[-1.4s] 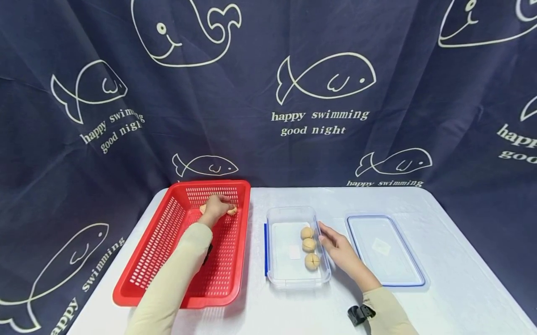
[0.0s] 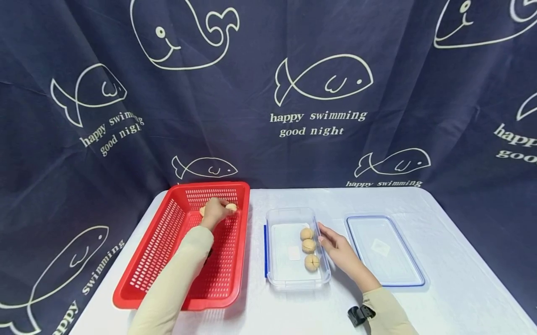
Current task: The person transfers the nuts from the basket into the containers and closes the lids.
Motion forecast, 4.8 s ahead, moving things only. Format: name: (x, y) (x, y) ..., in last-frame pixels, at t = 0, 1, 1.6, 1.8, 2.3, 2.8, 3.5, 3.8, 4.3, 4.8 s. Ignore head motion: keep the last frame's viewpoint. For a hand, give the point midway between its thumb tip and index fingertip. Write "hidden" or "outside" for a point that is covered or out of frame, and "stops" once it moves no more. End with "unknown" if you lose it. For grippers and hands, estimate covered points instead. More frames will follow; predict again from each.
walnut: (232, 207) (242, 188) (267, 186) (278, 192) (307, 222) (313, 251) (312, 265) (312, 269) stops
left hand: (236, 210) (247, 188) (272, 188) (283, 194) (312, 223) (319, 253) (318, 269) (318, 273) (316, 272) (317, 241)

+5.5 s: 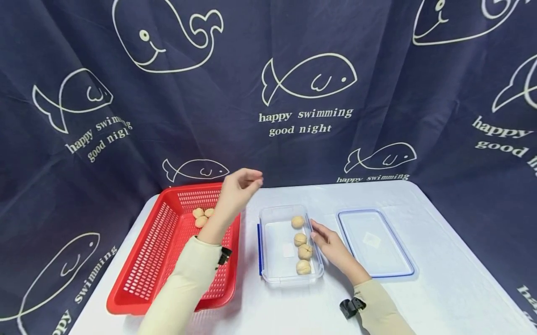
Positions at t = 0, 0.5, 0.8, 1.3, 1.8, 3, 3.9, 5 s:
walnut: (198, 213) (198, 213) (198, 213) (198, 213) (197, 213) (193, 209) (219, 190) (264, 188)
left hand: (266, 180) (222, 180) (211, 188) (203, 201) (198, 209) (197, 211) (222, 190) (268, 189)

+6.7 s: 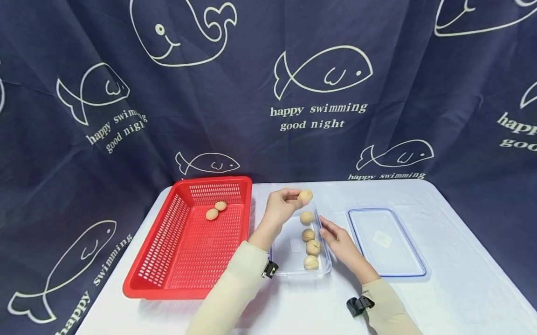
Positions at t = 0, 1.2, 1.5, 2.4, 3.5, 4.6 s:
walnut: (305, 196) (300, 225) (297, 224) (301, 227) stops
left hand: (309, 198) (305, 227) (301, 226) (300, 187) (226, 177) (213, 209)

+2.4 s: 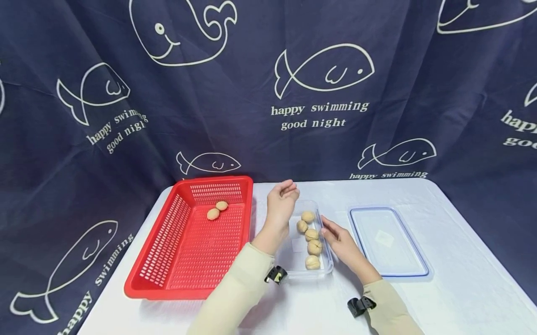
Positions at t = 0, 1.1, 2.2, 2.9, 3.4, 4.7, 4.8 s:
walnut: (213, 214) (213, 214) (213, 214) (214, 214) (214, 211) (240, 187) (243, 186)
left hand: (301, 187) (227, 176) (214, 209) (220, 216) (217, 213) (244, 186) (247, 186)

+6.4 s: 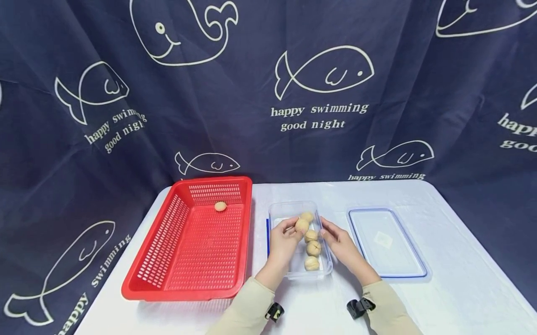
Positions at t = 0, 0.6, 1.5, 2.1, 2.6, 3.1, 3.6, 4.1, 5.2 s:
walnut: (302, 225) (298, 235) (299, 241) stops
left hand: (307, 226) (304, 234) (299, 232) (308, 214) (291, 178) (243, 175) (222, 186) (219, 197) (226, 207)

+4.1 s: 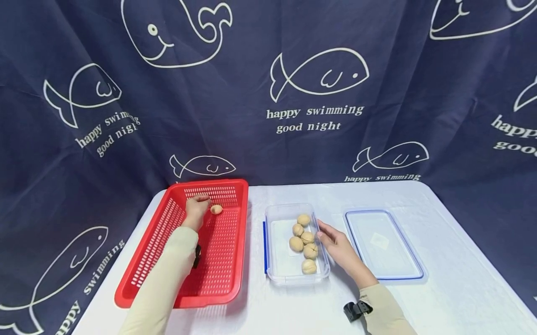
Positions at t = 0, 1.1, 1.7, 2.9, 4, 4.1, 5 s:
walnut: (216, 209) (219, 209) (222, 210) (238, 185) (277, 201) (281, 205) (297, 243)
left hand: (215, 199) (222, 210) (225, 212) (240, 186) (281, 203) (285, 208) (302, 245)

